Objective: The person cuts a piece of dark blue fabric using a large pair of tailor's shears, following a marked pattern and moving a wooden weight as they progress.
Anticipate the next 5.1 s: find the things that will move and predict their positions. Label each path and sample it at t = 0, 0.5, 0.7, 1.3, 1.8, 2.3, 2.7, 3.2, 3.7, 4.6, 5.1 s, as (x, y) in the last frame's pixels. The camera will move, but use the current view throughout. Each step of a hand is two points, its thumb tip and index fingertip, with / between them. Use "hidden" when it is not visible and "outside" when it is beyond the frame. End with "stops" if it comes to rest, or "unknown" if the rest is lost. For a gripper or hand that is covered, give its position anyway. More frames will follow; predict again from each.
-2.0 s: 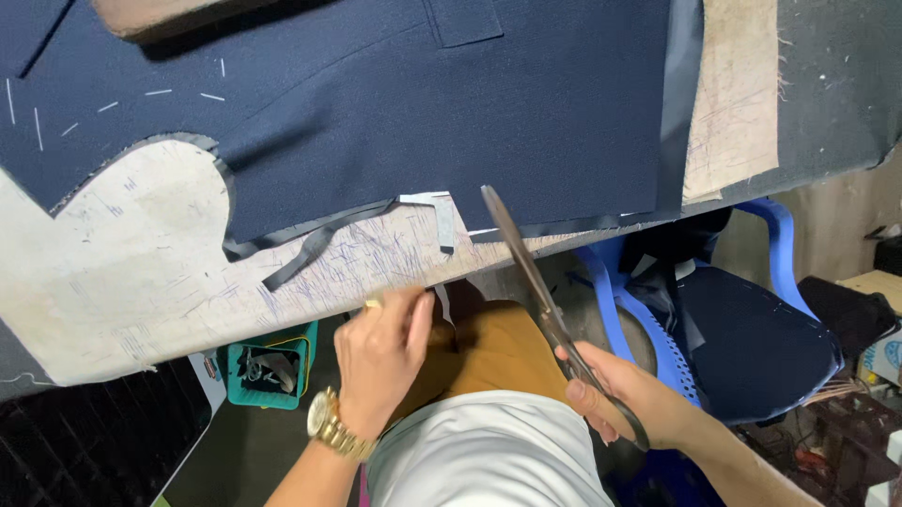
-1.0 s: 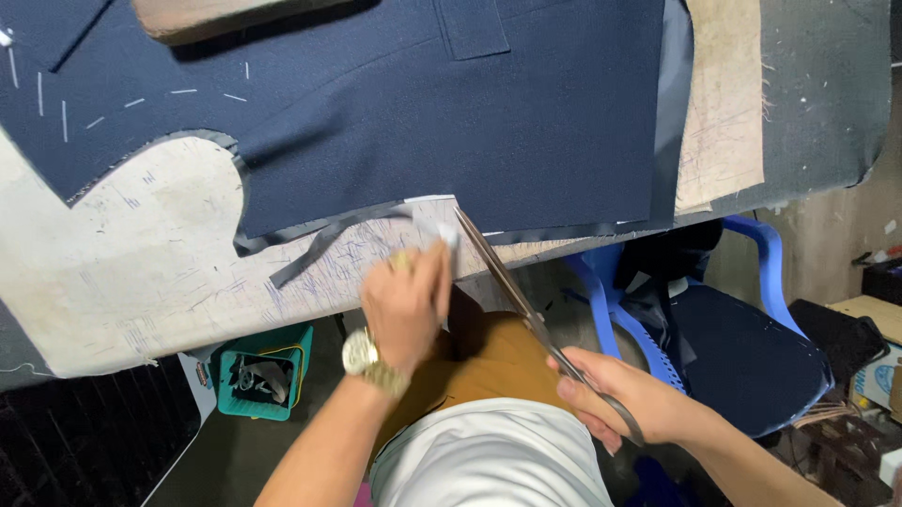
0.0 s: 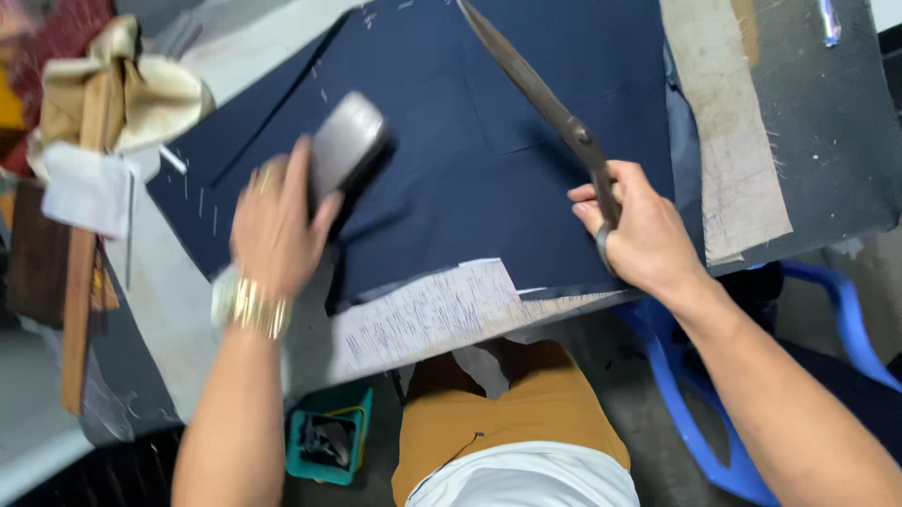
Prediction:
large tailor's shears: (581, 138) (568, 134) (581, 130) (640, 102) (667, 102) (788, 105) stops
thick dark wooden weight block: (338, 148) (183, 332) stops
left hand: (335, 195)/(302, 141) (314, 235)/(328, 212) (433, 142)/(452, 117) (474, 40)/(480, 24) (482, 55)/(510, 24) outside (378, 3)/outside (421, 41)/outside (422, 49)/(417, 3) outside outside
right hand: (576, 211)/(590, 175) (559, 197)/(583, 165) (565, 188)/(593, 161) (612, 156)/(642, 132) (633, 154)/(666, 125) (739, 151)/(767, 154) (735, 95)/(746, 69) outside outside outside outside

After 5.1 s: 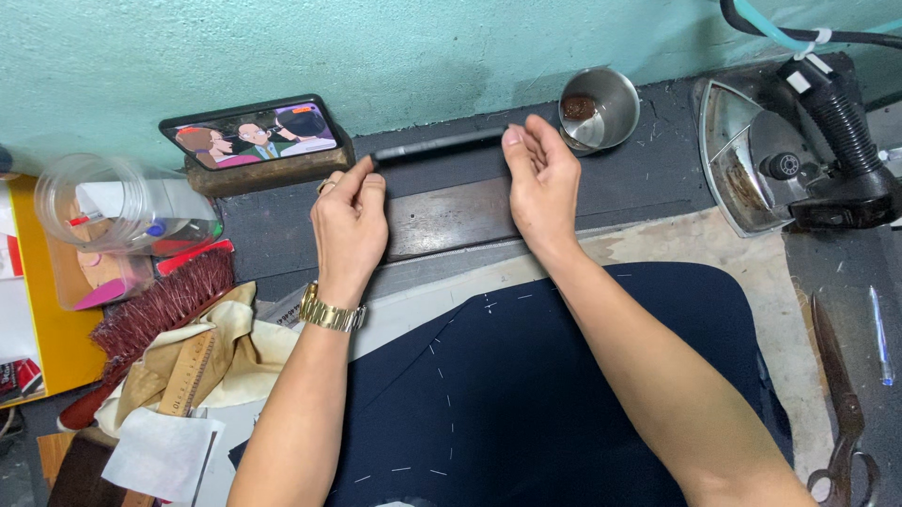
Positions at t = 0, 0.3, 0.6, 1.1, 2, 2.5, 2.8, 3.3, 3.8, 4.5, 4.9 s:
black smartphone: (440, 144) (430, 128) (430, 128) hidden hidden hidden hidden hidden hidden hidden hidden
left hand: (373, 179)/(374, 162) (374, 191)/(375, 157) (423, 352)/(430, 341) (544, 402)/(549, 357) (564, 359)/(579, 326) outside outside outside outside outside outside
right hand: (507, 133)/(525, 118) (512, 132)/(531, 101) (641, 307)/(645, 282) (673, 343)/(686, 296) (614, 373)/(622, 349) (644, 478)/(656, 462) outside outside outside outside outside

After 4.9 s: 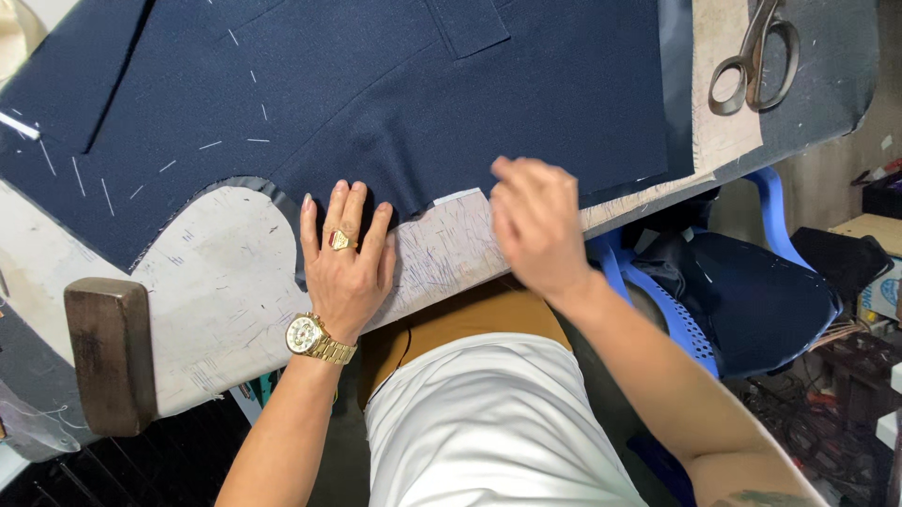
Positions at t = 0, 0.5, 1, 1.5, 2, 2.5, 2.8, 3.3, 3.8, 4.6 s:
left hand: (389, 230)/(390, 203) (372, 235)/(381, 213) (303, 275)/(307, 249) (290, 276)/(294, 250) (332, 304)/(311, 274) (321, 298)/(294, 270) (317, 295)/(286, 265) (318, 293)/(291, 263) (342, 304)/(335, 276) (350, 301)/(344, 274)
right hand: (496, 194)/(488, 196) (553, 156)/(555, 147) (565, 163)/(556, 154) (427, 222)/(409, 213) (411, 275)/(396, 268) (399, 279)/(389, 257) (394, 279)/(394, 250) (394, 280)/(397, 248) (389, 289)/(385, 259) (387, 285)/(386, 253)

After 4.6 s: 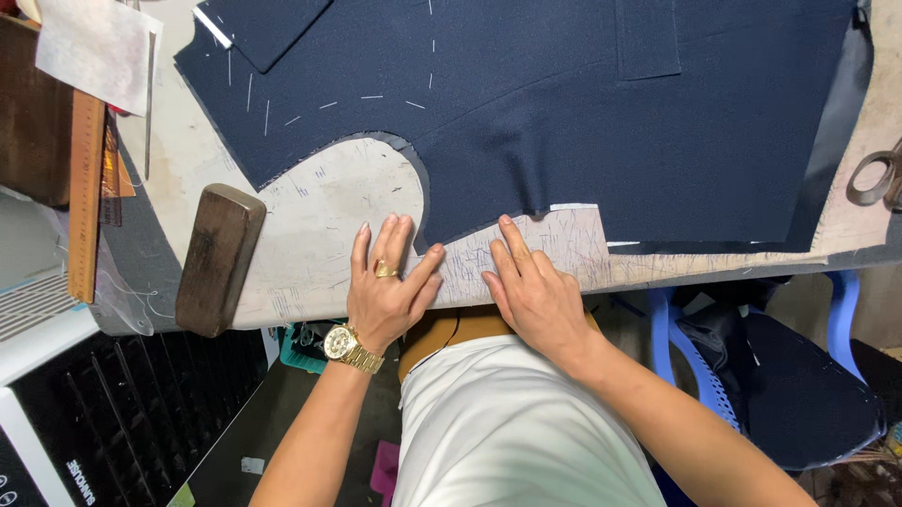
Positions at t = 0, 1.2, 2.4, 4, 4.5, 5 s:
large tailor's shears: (879, 172) (879, 172) (879, 172) hidden (578, 195) (509, 204)
thick dark wooden weight block: (220, 259) (220, 259) (220, 259) (220, 259) (220, 259) (249, 237)
left hand: (440, 275)/(445, 249) (422, 261)/(426, 243) (432, 278)/(436, 251) (442, 214)/(464, 205) (334, 194)/(354, 171) (266, 250)/(235, 206)
right hand: (485, 270)/(494, 240) (485, 272)/(491, 242) (487, 267)/(496, 240) (858, 186)/(828, 190) (502, 236)/(531, 219) (454, 235)/(473, 227)

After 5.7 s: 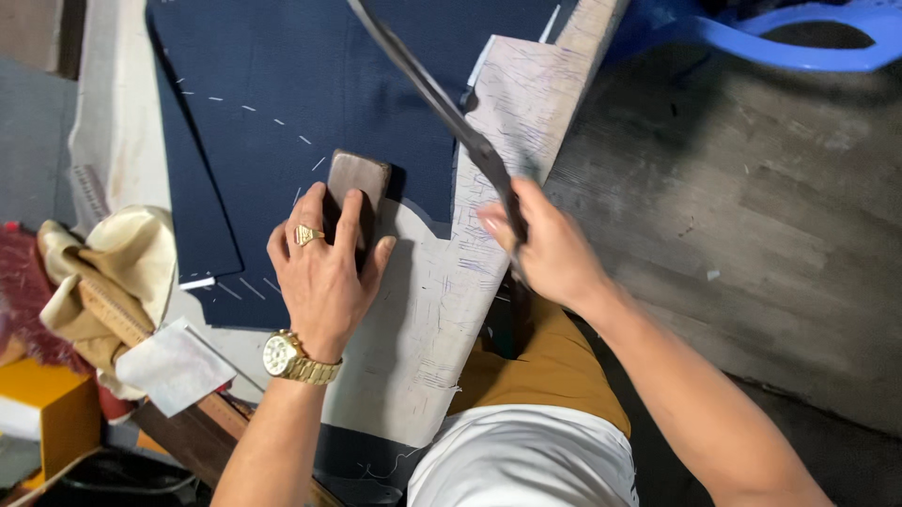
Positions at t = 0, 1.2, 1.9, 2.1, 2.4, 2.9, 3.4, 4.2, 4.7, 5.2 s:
large tailor's shears: (483, 155) (478, 321) (451, 301) (452, 298) (449, 294) (448, 296) (446, 282) (444, 270) (444, 261) (470, 269)
left hand: (389, 237)/(356, 191) (430, 218)/(435, 214) (424, 226)/(436, 215) stops
right hand: (486, 223)/(494, 196) (463, 383)/(464, 366) (423, 360)/(431, 372) (422, 355)/(432, 360) (419, 351)/(431, 366) (419, 351)/(432, 355) (416, 340)/(429, 343) (413, 327)/(429, 326) (409, 317)/(423, 318) (437, 329)/(446, 321)

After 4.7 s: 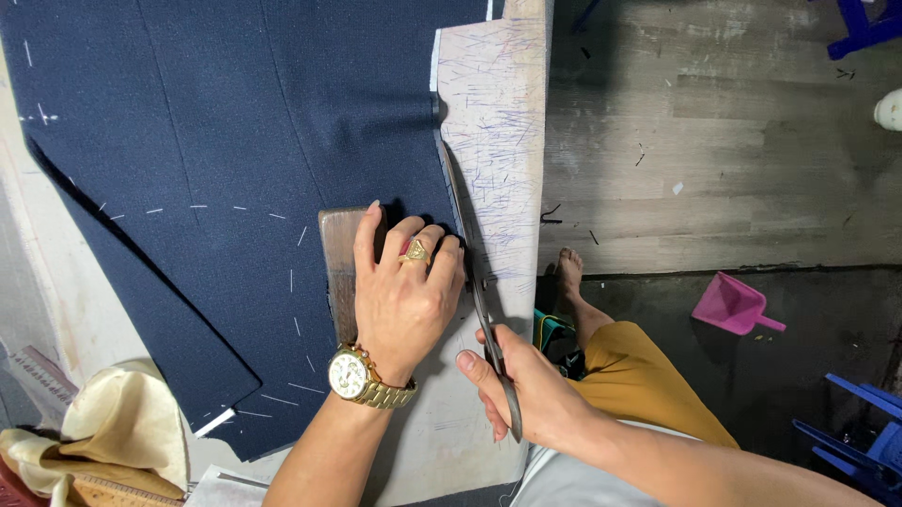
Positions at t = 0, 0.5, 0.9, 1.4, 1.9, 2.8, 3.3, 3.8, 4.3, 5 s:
large tailor's shears: (478, 284) (513, 281) (488, 128) (483, 116) (500, 137) (470, 297) (458, 262) stops
thick dark wooden weight block: (342, 279) (342, 279) (348, 270) (238, 251) (237, 280) stops
left hand: (456, 248)/(455, 242) (451, 253)/(453, 243) (438, 257)/(428, 238) (286, 269)/(217, 222) (446, 212)/(453, 196) (434, 218)/(440, 214) (433, 215)/(437, 208) (422, 221)/(435, 209) stops
right hand: (460, 358)/(469, 351) (495, 357)/(498, 344) (440, 217)/(469, 201) (440, 214)/(469, 188) (448, 225)/(468, 214) (466, 366)/(463, 372) (440, 326)/(443, 324) (430, 323)/(441, 321) stops

